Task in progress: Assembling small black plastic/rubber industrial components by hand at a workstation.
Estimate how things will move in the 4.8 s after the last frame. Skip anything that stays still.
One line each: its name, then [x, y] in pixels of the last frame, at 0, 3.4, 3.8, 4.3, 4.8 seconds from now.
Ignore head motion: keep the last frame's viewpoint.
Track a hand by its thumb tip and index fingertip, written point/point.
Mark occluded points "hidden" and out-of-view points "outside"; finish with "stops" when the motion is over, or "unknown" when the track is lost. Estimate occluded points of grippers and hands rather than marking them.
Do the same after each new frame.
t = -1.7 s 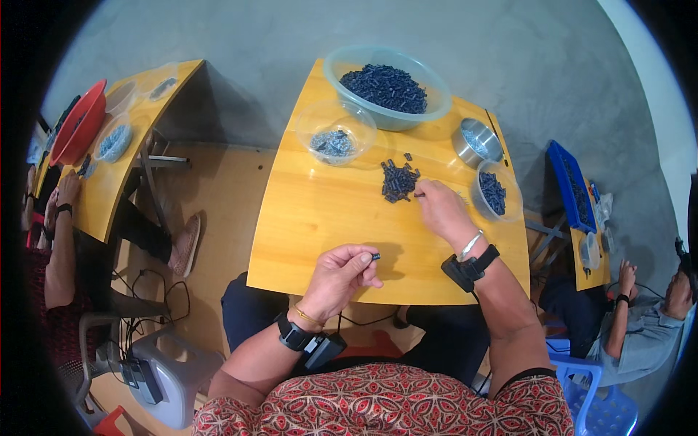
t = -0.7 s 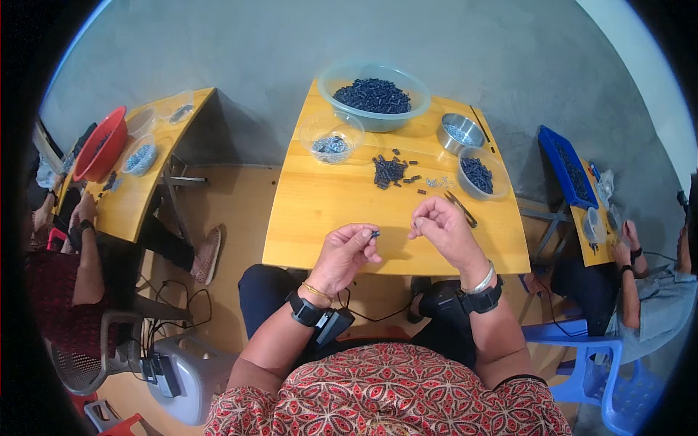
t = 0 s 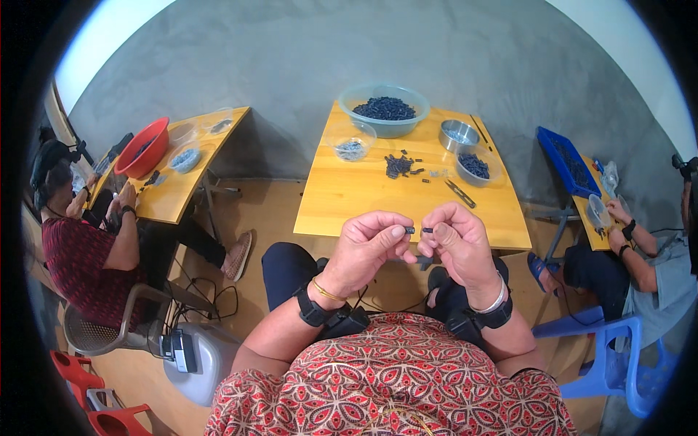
small black plastic housing: [409, 230] [419, 242] [419, 243] [409, 232] [408, 219]
small black plastic mating piece: [426, 230] [424, 243] [424, 243] [415, 233] [411, 222]
left hand: [396, 230]/[409, 225] [409, 238]/[418, 238] [410, 241]/[418, 241] [399, 229]/[407, 229] [400, 219]/[406, 215]
right hand: [434, 227]/[430, 227] [428, 255]/[430, 249] [427, 257]/[428, 251] [426, 235]/[424, 226] [415, 230]/[417, 225]

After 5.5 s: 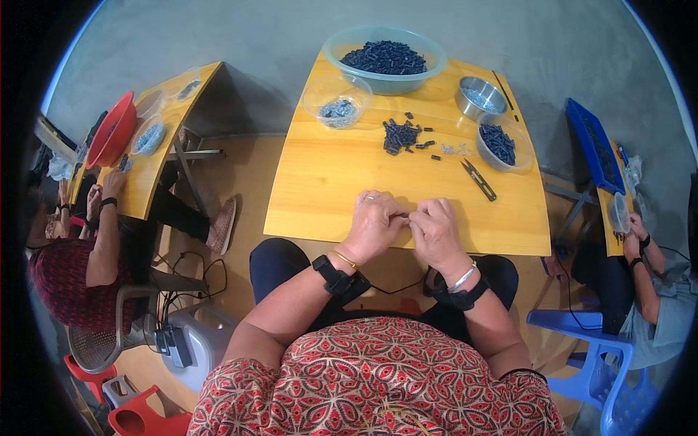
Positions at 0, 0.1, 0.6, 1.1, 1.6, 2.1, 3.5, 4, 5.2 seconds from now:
small black plastic housing: [402, 217] [404, 214] [402, 210] [399, 204] [395, 198] [422, 251] [413, 243] hidden hidden
small black plastic mating piece: [407, 217] [409, 215] hidden hidden hidden [430, 250] [422, 243] hidden hidden
left hand: [401, 222]/[401, 217] [403, 221]/[401, 217] [394, 223]/[395, 227] [393, 222]/[391, 224] [391, 202]/[395, 203] [409, 259]/[417, 257] [400, 241]/[404, 251] [360, 203]/[365, 204] [377, 208]/[384, 209]
right hand: [417, 223]/[415, 219] [418, 217]/[415, 214] [400, 196]/[401, 200] [397, 193]/[398, 198] [408, 216]/[409, 205] [434, 254]/[437, 248] [411, 255]/[412, 242] [492, 146]/[495, 139] [389, 215]/[388, 207]

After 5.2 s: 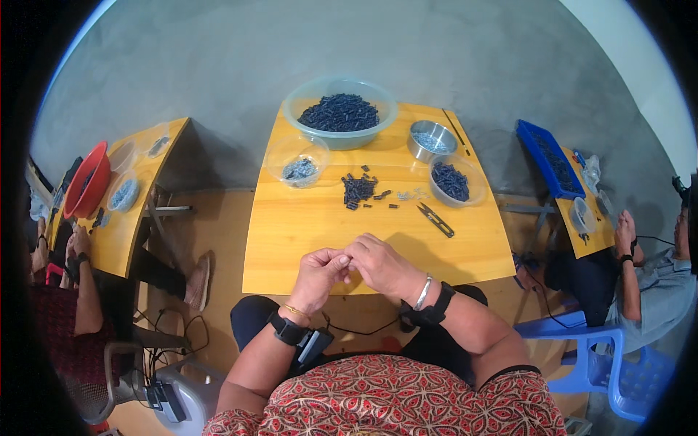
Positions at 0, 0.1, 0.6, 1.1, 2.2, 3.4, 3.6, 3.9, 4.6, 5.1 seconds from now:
small black plastic housing: [349, 258] [349, 259] [346, 259] [349, 262] [346, 257] [345, 252] [352, 257] [360, 279] [370, 312] [373, 305]
tiny pale blue insert: hidden hidden hidden hidden hidden [398, 223] [401, 247] [407, 281] [389, 310] [378, 300]
left hand: [342, 259]/[348, 259] [343, 260]/[349, 260] [340, 261]/[347, 260] [343, 264]/[349, 262] [341, 261]/[348, 255] [339, 254]/[347, 253] [344, 260]/[355, 257] [349, 282]/[363, 274] [352, 309]/[372, 308] [364, 316]/[371, 298]
right hand: [354, 265]/[352, 257] [370, 253]/[369, 245] [434, 226]/[434, 218] [388, 210]/[406, 186] [388, 217]/[390, 214] [398, 227]/[396, 224] [405, 249]/[402, 245] [411, 282]/[408, 276] [392, 308]/[391, 306] [381, 300]/[380, 299]

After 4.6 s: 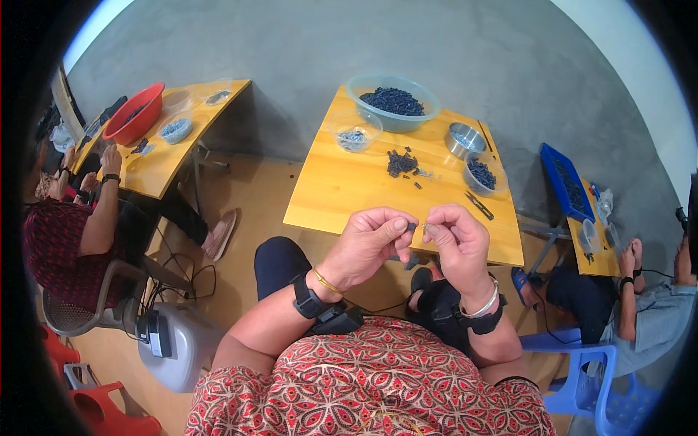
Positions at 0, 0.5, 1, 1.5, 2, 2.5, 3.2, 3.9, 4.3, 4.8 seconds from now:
small black plastic housing: [411, 227] [413, 224] [408, 222] [410, 229] [407, 229] [400, 233] [376, 219] [384, 217] [397, 226] [397, 224]
tiny pale blue insert: [426, 228] [416, 224] [422, 224] [414, 229] [411, 230] hidden hidden hidden hidden hidden
small black plastic mating piece: hidden hidden hidden hidden hidden hidden [406, 178] [405, 213] [407, 225] [409, 227]
left hand: [398, 220]/[412, 225] [405, 232]/[412, 219] [407, 232]/[412, 223] [405, 236]/[410, 231] [402, 236]/[405, 231] [397, 239]/[397, 237] [374, 224]/[375, 221] [378, 220]/[382, 213] [389, 230]/[393, 223] [390, 229]/[395, 221]
right hand: [429, 227]/[429, 224] [419, 225]/[419, 223] [426, 224]/[426, 221] [425, 229]/[420, 227] [416, 239]/[414, 229] [415, 244]/[411, 227] [413, 180]/[414, 177] [410, 214]/[410, 210] [414, 228]/[413, 222] [411, 231]/[413, 225]

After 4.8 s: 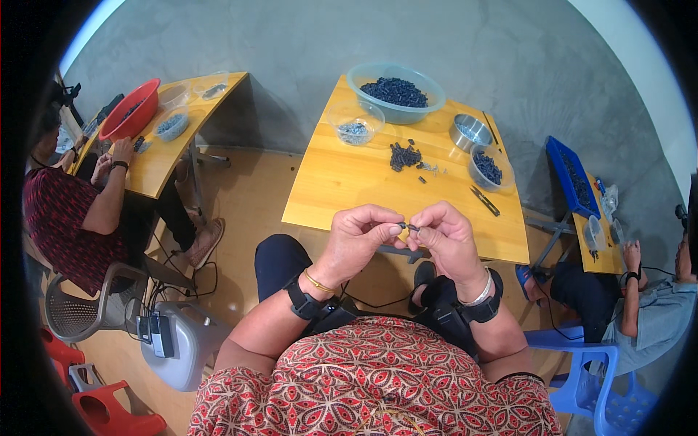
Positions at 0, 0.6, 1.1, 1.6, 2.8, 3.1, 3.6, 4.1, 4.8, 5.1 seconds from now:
small black plastic housing: [401, 225] [403, 233] [404, 232] [404, 239] [402, 227] [405, 223] hidden hidden [398, 196] [407, 200]
left hand: [394, 230]/[399, 222] [393, 235]/[400, 230] [395, 235]/[401, 231] [396, 240]/[402, 238] [400, 233]/[404, 227] [403, 228]/[406, 224] [403, 230]/[401, 229] [401, 231]/[398, 233] [400, 205]/[399, 211] [408, 203]/[408, 210]
right hand: [416, 232]/[418, 225] [415, 242]/[417, 235] [418, 241]/[421, 235] [416, 244]/[415, 243] [411, 237]/[412, 233] [415, 230]/[415, 228] [412, 195]/[409, 194] [404, 203]/[405, 208] [414, 218]/[416, 211] [415, 217]/[421, 207]

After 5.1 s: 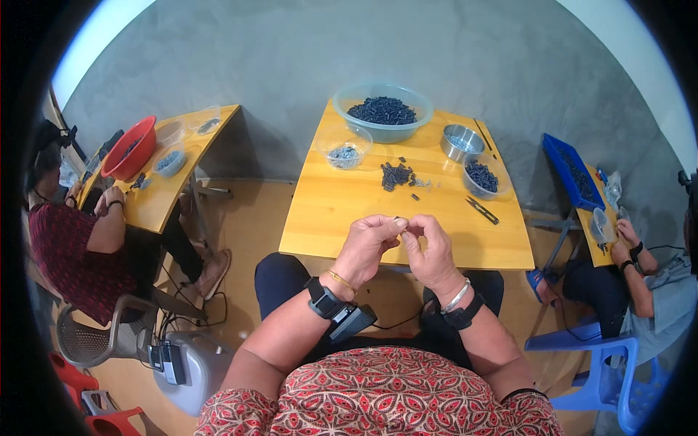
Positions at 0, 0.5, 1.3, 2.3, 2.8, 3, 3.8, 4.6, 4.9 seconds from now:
small black plastic housing: [397, 219] [412, 232] [412, 243] hidden hidden hidden hidden hidden hidden
small black plastic mating piece: hidden [417, 228] [416, 245] hidden hidden hidden hidden hidden hidden
small black plastic housing: hidden hidden hidden hidden [388, 191] [388, 191] [388, 199] [373, 217] [378, 220]
left hand: [398, 222]/[399, 229] [405, 234]/[408, 236] [407, 247]/[411, 250] [369, 218]/[377, 210] [368, 217]/[371, 208] [369, 216]/[369, 206] [378, 219]/[377, 205] [368, 218]/[379, 222] [372, 223]/[380, 218]
right hand: [406, 235]/[411, 225] [423, 233]/[423, 227] [419, 248]/[420, 242] [406, 183]/[404, 179] [404, 188]/[401, 184] [399, 188]/[395, 185] [391, 202]/[392, 198] [434, 194]/[438, 196] [430, 193]/[435, 193]

